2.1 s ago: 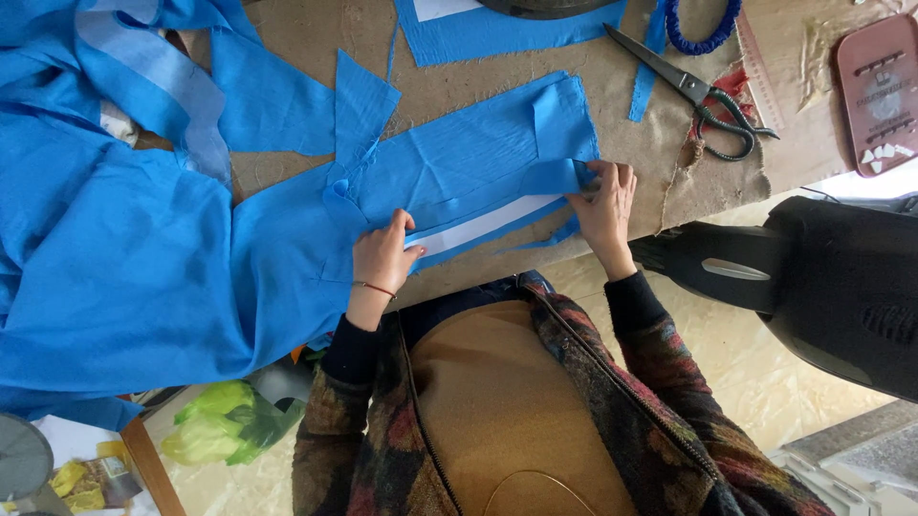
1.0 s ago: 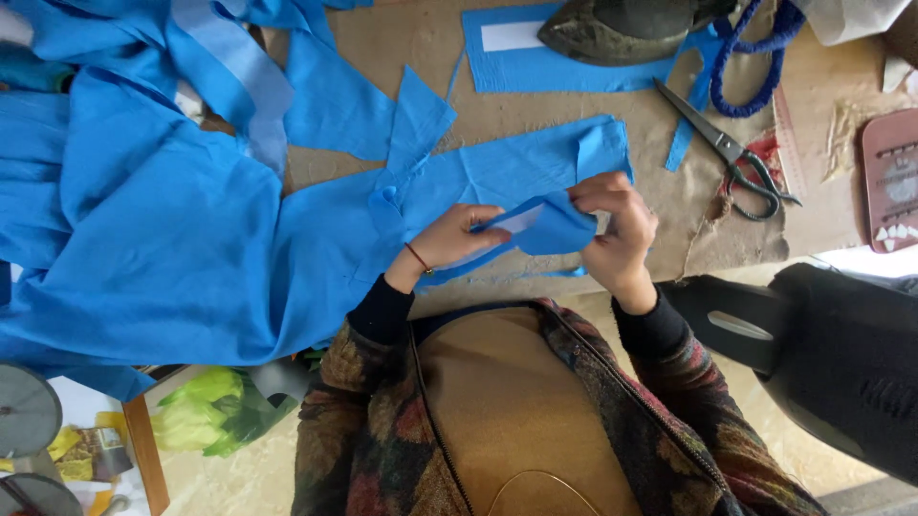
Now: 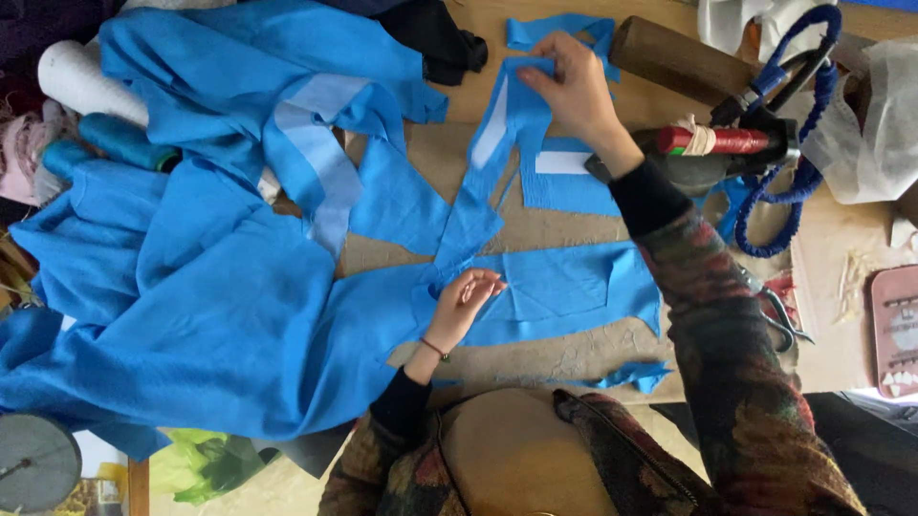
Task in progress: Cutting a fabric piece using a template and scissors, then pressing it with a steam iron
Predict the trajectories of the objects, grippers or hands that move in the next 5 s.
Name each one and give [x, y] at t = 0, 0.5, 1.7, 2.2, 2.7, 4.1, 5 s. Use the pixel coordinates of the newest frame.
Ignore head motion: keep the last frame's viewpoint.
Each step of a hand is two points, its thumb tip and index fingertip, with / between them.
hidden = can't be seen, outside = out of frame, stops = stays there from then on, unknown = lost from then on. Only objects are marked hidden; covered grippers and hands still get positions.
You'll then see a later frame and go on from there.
narrow blue fabric strip with white interfacing: [491, 140] [462, 54] stops
ragged blue fabric offcuts: [524, 280] [524, 280] [555, 305] [695, 298] [824, 292] stops
large blue fabric with a long cut tail: [229, 322] [229, 322] [229, 322] [250, 331] [243, 314] [257, 320] [316, 310]
steam iron with red handle: [696, 155] [696, 155] [696, 155] [696, 155] [694, 170] [576, 159] [571, 160]
blue fabric panel with white rectangle: [574, 179] [574, 179] [574, 179] [574, 179] [574, 179] [574, 179] [623, 185]
left hand: [489, 287]/[499, 280] [484, 300]/[483, 284] [525, 363]/[523, 341] [451, 331]/[446, 331] [232, 336]/[237, 340] [394, 302]/[383, 296] [659, 205]/[660, 200]

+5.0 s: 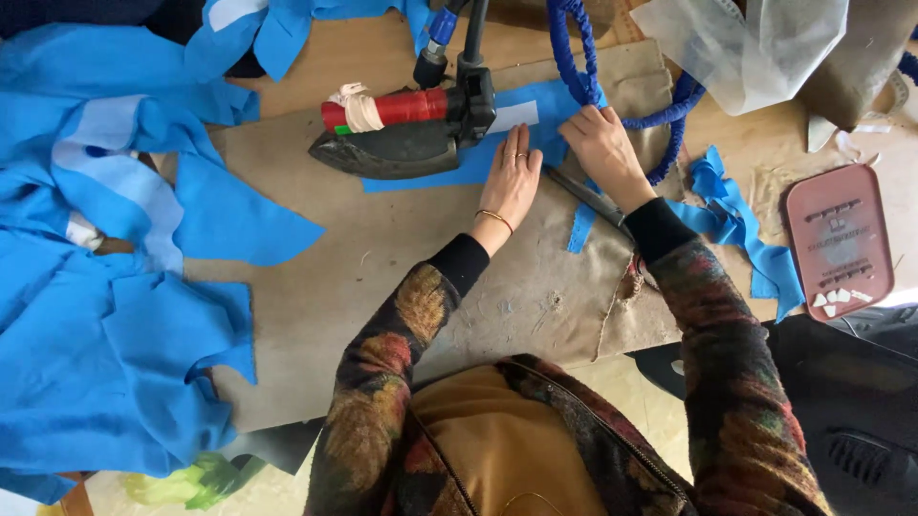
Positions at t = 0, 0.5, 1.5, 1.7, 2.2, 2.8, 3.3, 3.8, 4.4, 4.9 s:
left hand: [532, 160]/[533, 154] [536, 163]/[536, 153] [543, 178]/[551, 164] [549, 183]/[557, 169] [550, 181]/[554, 172] [548, 186]/[540, 161] [549, 185]/[542, 159] [542, 200]/[542, 182] [542, 204]/[540, 185] [541, 216]/[537, 196]
right hand: [563, 134]/[564, 131] [564, 138]/[568, 135] [569, 111]/[556, 107] [558, 129]/[539, 114] [553, 124]/[533, 104] [558, 132]/[547, 119] [558, 121]/[543, 102] [563, 143]/[549, 134] stops

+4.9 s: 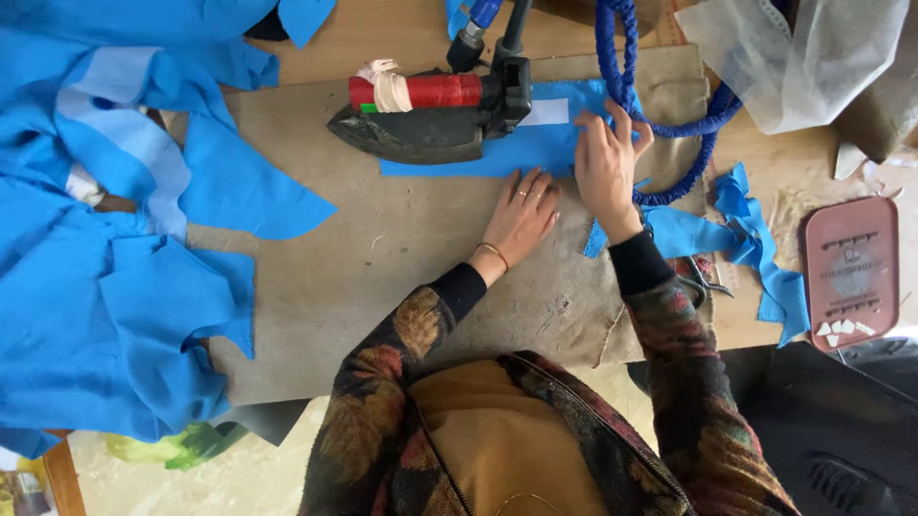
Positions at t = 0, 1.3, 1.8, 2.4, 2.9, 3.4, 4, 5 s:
large blue fabric with a long cut tail: [108, 330] [108, 330] [57, 390] [282, 395] [221, 56] outside hidden hidden
L-shaped blue fabric with pale interfacing band: [175, 158] [175, 158] [175, 158] [175, 158] [175, 158] [176, 144] [270, 319] [406, 273]
left hand: [556, 213]/[555, 192] [282, 359]/[247, 361] [216, 402]/[197, 395] [293, 353]/[290, 341] [217, 364]/[205, 352] [202, 387]/[192, 379] [366, 385]/[358, 367] [243, 311]/[253, 309]
right hand: [588, 134]/[576, 126] [353, 290]/[326, 271] [206, 381]/[188, 360] [320, 361]/[303, 308] outside [208, 165]/[226, 154] [423, 381]/[420, 368] [583, 287]/[577, 280]

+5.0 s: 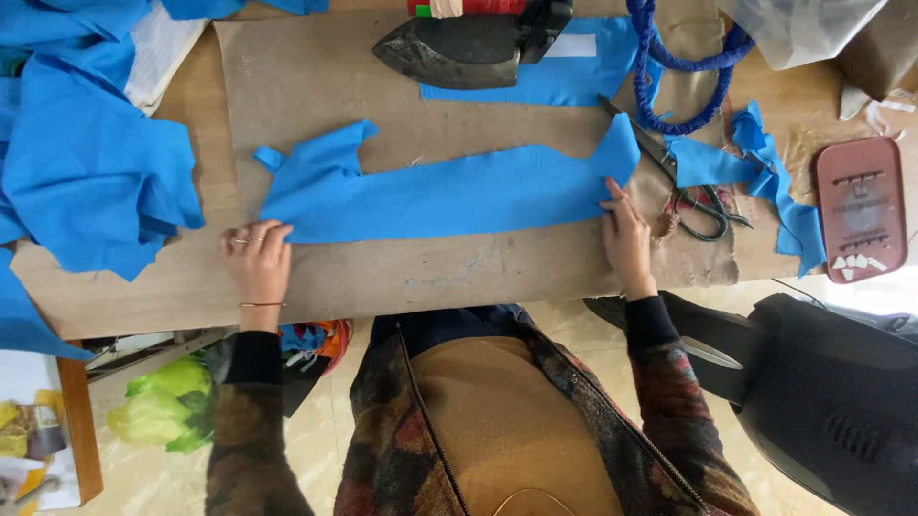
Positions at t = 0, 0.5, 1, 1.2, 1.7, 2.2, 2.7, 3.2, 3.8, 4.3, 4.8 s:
L-shaped blue fabric with pale interfacing band: [438, 193] [433, 198] [440, 196] [412, 105] [420, 177] [420, 209] [413, 214] [416, 213] [416, 213] [414, 212] [400, 217]
black-handled tailor's scissors: [668, 165] [668, 165] [668, 165] [668, 165] [668, 165] [668, 165] [668, 165] [707, 190] [682, 157] stops
left hand: [277, 232]/[288, 228] [254, 230]/[255, 227] [289, 205]/[270, 214] [219, 92]/[212, 116] [265, 196]/[255, 208] [286, 237]/[260, 234] [275, 238]/[246, 233] [276, 240]/[247, 235] [265, 241]/[247, 231] [271, 164]/[251, 165] [269, 175]/[262, 161]
right hand: [606, 213]/[601, 204] [614, 214]/[608, 207] [619, 186]/[611, 184] [647, 103]/[653, 104] [602, 183]/[602, 176] [611, 199]/[621, 190] [663, 146]/[669, 138] [669, 142]/[677, 137] [592, 206]/[624, 172] [462, 209]/[483, 171] [454, 219]/[472, 188]

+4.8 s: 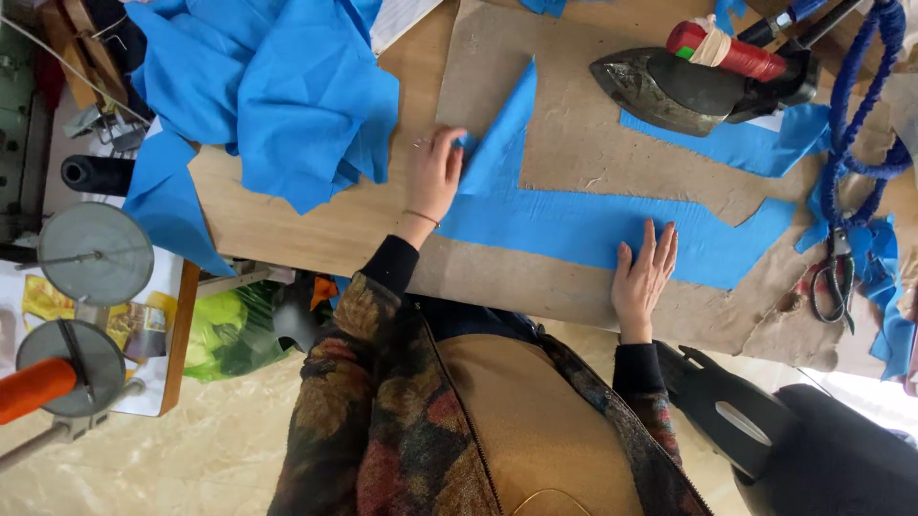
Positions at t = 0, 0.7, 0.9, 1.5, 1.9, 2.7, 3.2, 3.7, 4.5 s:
crumpled blue fabric piece: [294, 100] [297, 93] [301, 92] [306, 92] [340, 121] [275, 105] stops
long blue fabric piece: hidden hidden hidden hidden hidden outside outside outside [519, 168]
left hand: [468, 153]/[468, 137] [351, 171]/[345, 167] [305, 181]/[280, 155] [360, 159]/[370, 138] [339, 161]/[343, 141] [289, 41]/[267, 1] outside outside [498, 170]/[518, 148]
right hand: [621, 244]/[648, 220] [620, 245]/[645, 224] [620, 245]/[644, 223] [620, 245]/[644, 224] [619, 245]/[643, 225] [623, 245]/[644, 223] [625, 245]/[647, 223] [626, 251]/[650, 229] [688, 227]/[682, 204]

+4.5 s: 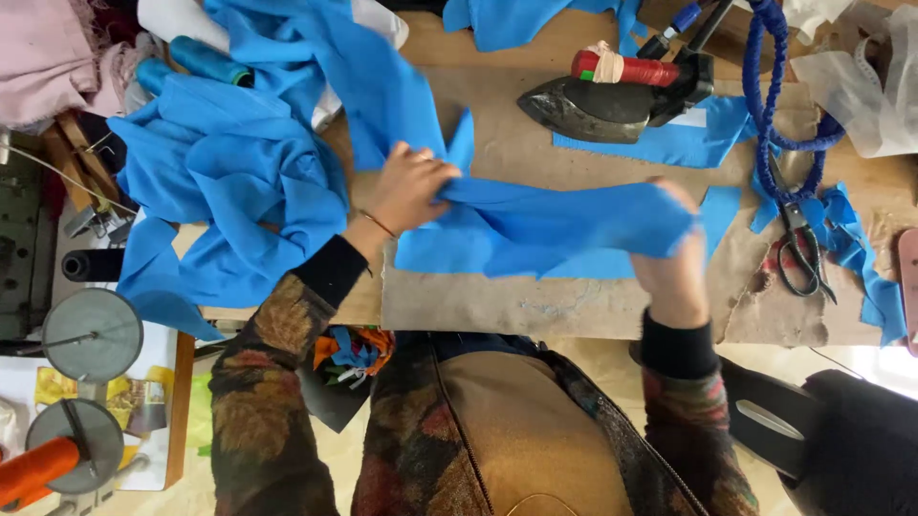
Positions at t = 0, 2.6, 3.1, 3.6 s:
long blue fabric piece: [459, 193] [764, 255] [747, 244] [644, 248]
left hand: [448, 200]/[459, 177] [559, 342]/[571, 313] [531, 330]/[533, 312] [377, 154]/[397, 152]

